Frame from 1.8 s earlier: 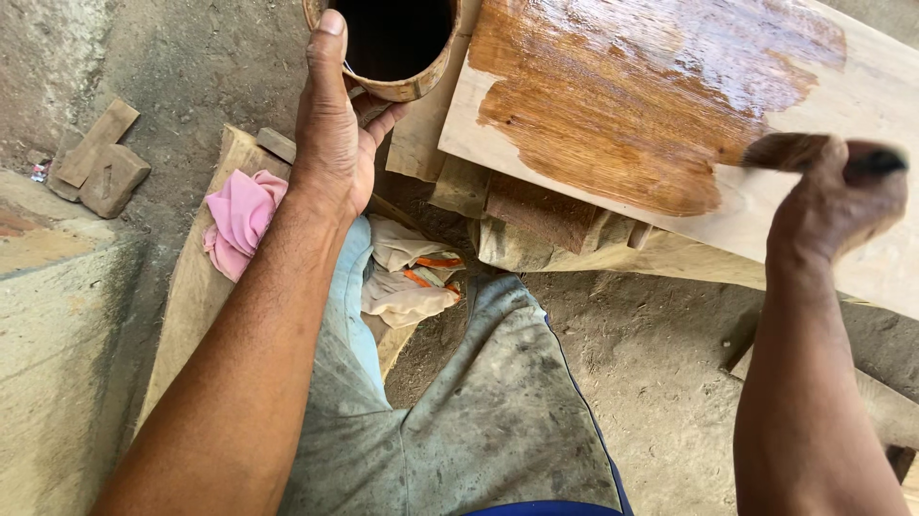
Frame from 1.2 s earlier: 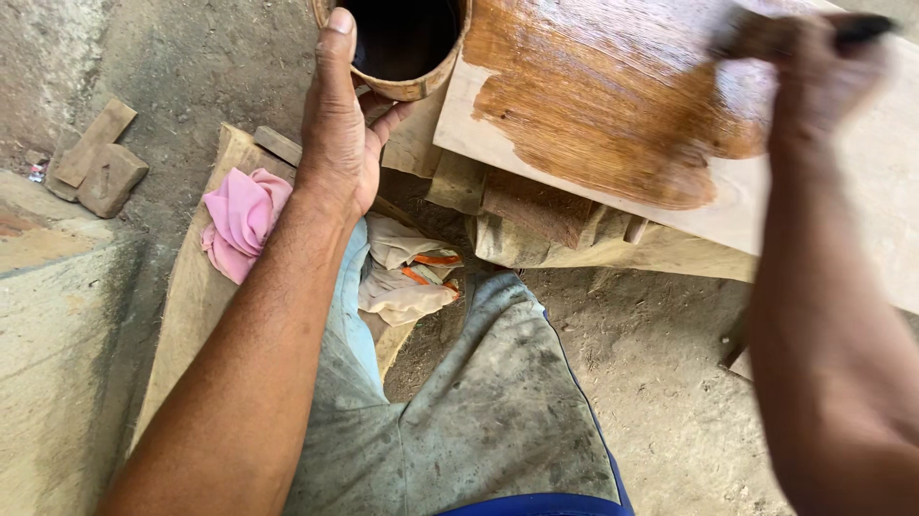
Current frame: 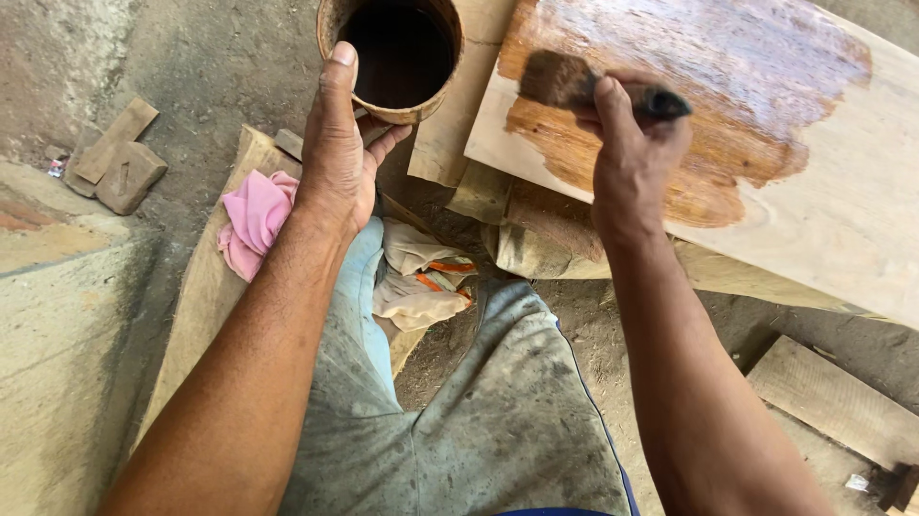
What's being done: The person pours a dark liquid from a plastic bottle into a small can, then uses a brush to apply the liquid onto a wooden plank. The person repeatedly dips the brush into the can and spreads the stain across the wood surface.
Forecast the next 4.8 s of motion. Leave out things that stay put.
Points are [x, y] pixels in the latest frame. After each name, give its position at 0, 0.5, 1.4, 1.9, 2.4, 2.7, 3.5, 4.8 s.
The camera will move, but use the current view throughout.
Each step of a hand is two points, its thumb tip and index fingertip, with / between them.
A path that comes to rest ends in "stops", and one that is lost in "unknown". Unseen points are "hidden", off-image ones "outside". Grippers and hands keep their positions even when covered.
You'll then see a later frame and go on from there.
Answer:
black-handled paintbrush: [600, 92] [567, 82] [599, 96] [547, 138] [581, 168] [538, 151] [584, 176] [518, 169]
left hand: [341, 54]/[368, 60] [331, 56]/[355, 59] [330, 58]/[350, 60] [337, 66]/[359, 67] [346, 71]/[363, 73] [347, 67]/[368, 70] [353, 77]/[369, 71] [346, 79]/[364, 77]
right hand: [601, 95]/[605, 93] [592, 83]/[596, 83] [589, 82]/[595, 81] [573, 142]/[577, 139] [581, 154]/[585, 152] [562, 152]/[564, 150] [595, 180]/[603, 176] [527, 175]/[533, 172]

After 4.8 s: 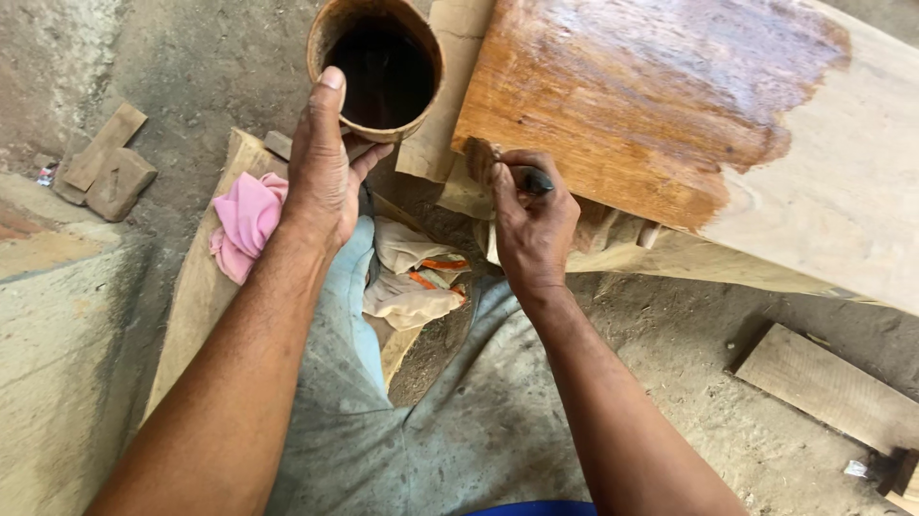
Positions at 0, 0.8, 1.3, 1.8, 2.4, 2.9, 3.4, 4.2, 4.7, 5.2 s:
small stained can: [376, 66] [381, 67] [367, 65] [362, 69] [357, 65] [347, 69] [336, 71] [297, 81] [291, 81] [333, 78]
black-handled paintbrush: [505, 169] [490, 161] [709, 234] [524, 154] [538, 64] [557, 76] [560, 17] outside [467, 104] [532, 118]
left hand: [329, 81]/[350, 79] [331, 82]/[351, 78] [318, 71]/[341, 72] [315, 85]/[342, 85] [307, 81]/[335, 80] [294, 88]/[322, 85] [281, 97]/[308, 95] [239, 115]/[272, 107] [231, 110]/[273, 107] [279, 104]/[308, 98]
right hand: [514, 175]/[520, 173] [484, 165]/[488, 162] [699, 218]/[705, 220] [530, 164]/[531, 162] [549, 65]/[552, 68] [562, 83]/[555, 94] outside outside [449, 103]/[449, 91] unknown

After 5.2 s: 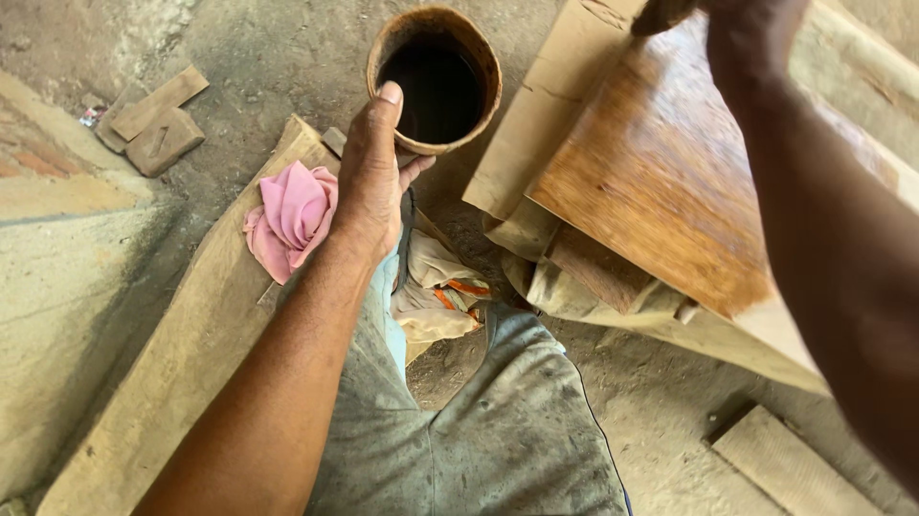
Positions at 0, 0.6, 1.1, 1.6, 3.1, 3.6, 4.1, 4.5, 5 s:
small stained can: [434, 80] [619, 120] [740, 172] [791, 196] [759, 149] [749, 140] [781, 166] [810, 158] [816, 161]
black-handled paintbrush: [588, 151] [685, 190] outside [846, 234] [846, 229] outside [876, 267] [884, 314] outside
left hand: [388, 96]/[397, 92] [597, 128]/[571, 116] [733, 178]/[678, 160] [797, 206]/[710, 171] [785, 166]/[678, 127] [762, 154]/[670, 125] [807, 178]/[702, 139] [850, 183]/[728, 147] [856, 187]/[732, 149]

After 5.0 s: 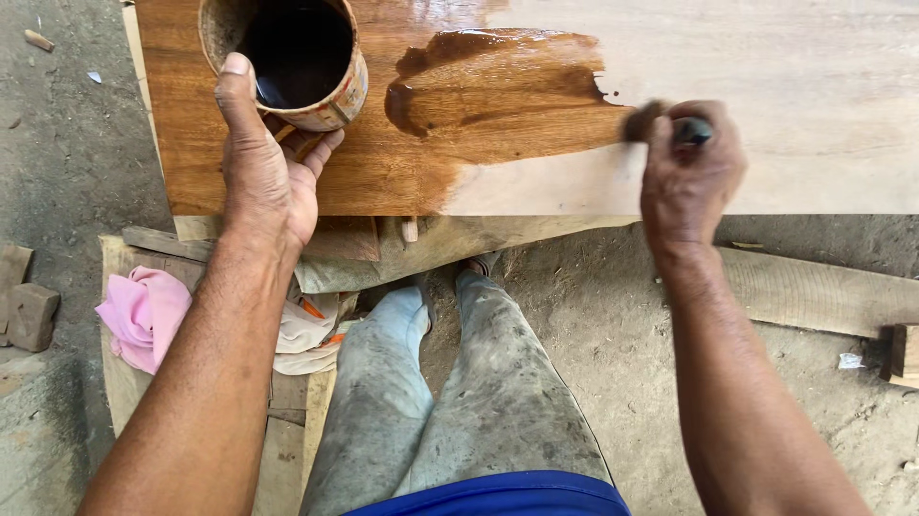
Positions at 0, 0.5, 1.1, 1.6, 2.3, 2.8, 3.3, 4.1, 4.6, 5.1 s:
small stained can: [284, 52] [264, 53] [213, 41] [213, 32] [231, 31] [214, 29] [239, 26] [176, 42] [161, 46] [235, 25]
black-handled paintbrush: [666, 126] [453, 57] [508, 51] [654, 71] [425, 31] [468, 15] [582, 23] [424, 33] [367, 29] [767, 48]
left hand: [230, 69]/[266, 80] [208, 68]/[252, 80] [137, 60]/[214, 66] [134, 54]/[215, 60] [161, 51]/[227, 63] [139, 49]/[212, 60] [162, 47]/[236, 53] [93, 68]/[189, 70] [79, 73]/[168, 74] [162, 46]/[235, 53]
right hand: [646, 108]/[654, 109] [454, 50]/[463, 54] [499, 38]/[504, 42] [652, 53]/[657, 59] [417, 16]/[420, 21] [468, 3]/[473, 7] [590, 17]/[593, 17] [419, 20]/[423, 24] [359, 20]/[369, 20] [775, 49]/[782, 41]

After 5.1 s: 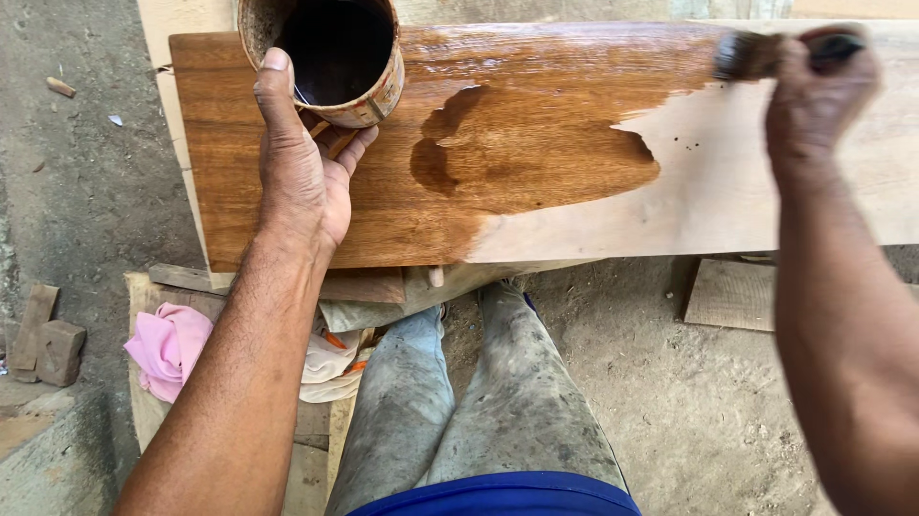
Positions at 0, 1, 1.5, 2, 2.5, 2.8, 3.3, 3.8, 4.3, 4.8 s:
small stained can: [322, 50] [303, 55] [288, 55] [258, 61] [147, 83] [155, 85] [105, 111] [163, 104] [310, 81] [278, 93]
black-handled paintbrush: [785, 54] [426, 74] [735, 115] [549, 113] [385, 124] [665, 129] [334, 76] [674, 91] [491, 151] [642, 183]
left hand: [277, 68]/[307, 77] [258, 74]/[295, 79] [240, 73]/[282, 82] [202, 76]/[246, 85] [68, 108]/[150, 91] [75, 112]/[155, 96] [16, 146]/[116, 121] [93, 126]/[175, 119] [264, 97]/[295, 100] [227, 119]/[267, 106]
right hand: [792, 55]/[799, 48] [413, 80]/[418, 81] [740, 118]/[748, 113] [540, 106]/[544, 106] [388, 125]/[393, 120] [656, 119]/[658, 117] [327, 64]/[333, 67] [673, 89]/[679, 85] [482, 150]/[483, 144] [638, 178]/[643, 179]

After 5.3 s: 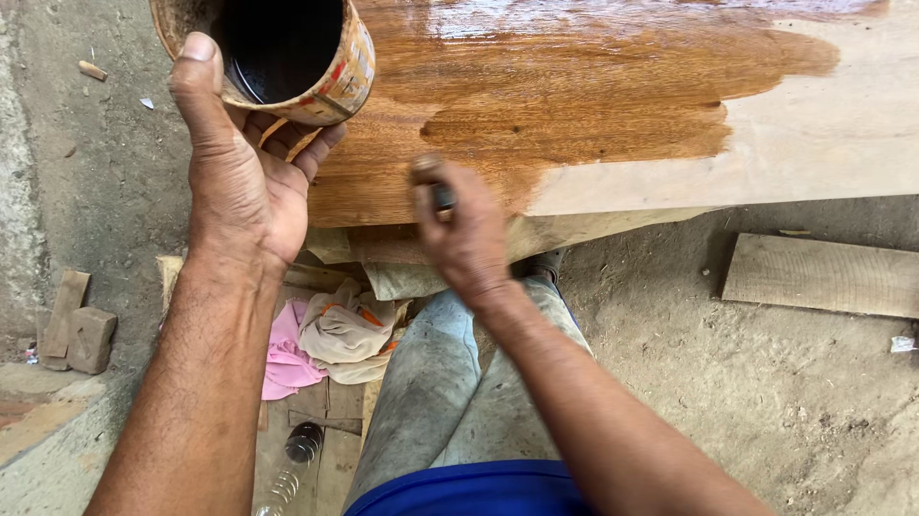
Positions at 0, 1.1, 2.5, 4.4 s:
small stained can: [263, 43] [199, 44] [498, 22] outside
black-handled paintbrush: [435, 185] [532, 133] [574, 128] outside
left hand: [199, 75]/[256, 55] [119, 76]/[198, 54] [482, 23]/[456, 47] outside/[430, 34]
right hand: [431, 190]/[436, 176] [530, 127]/[538, 128] [584, 126]/[589, 126] outside

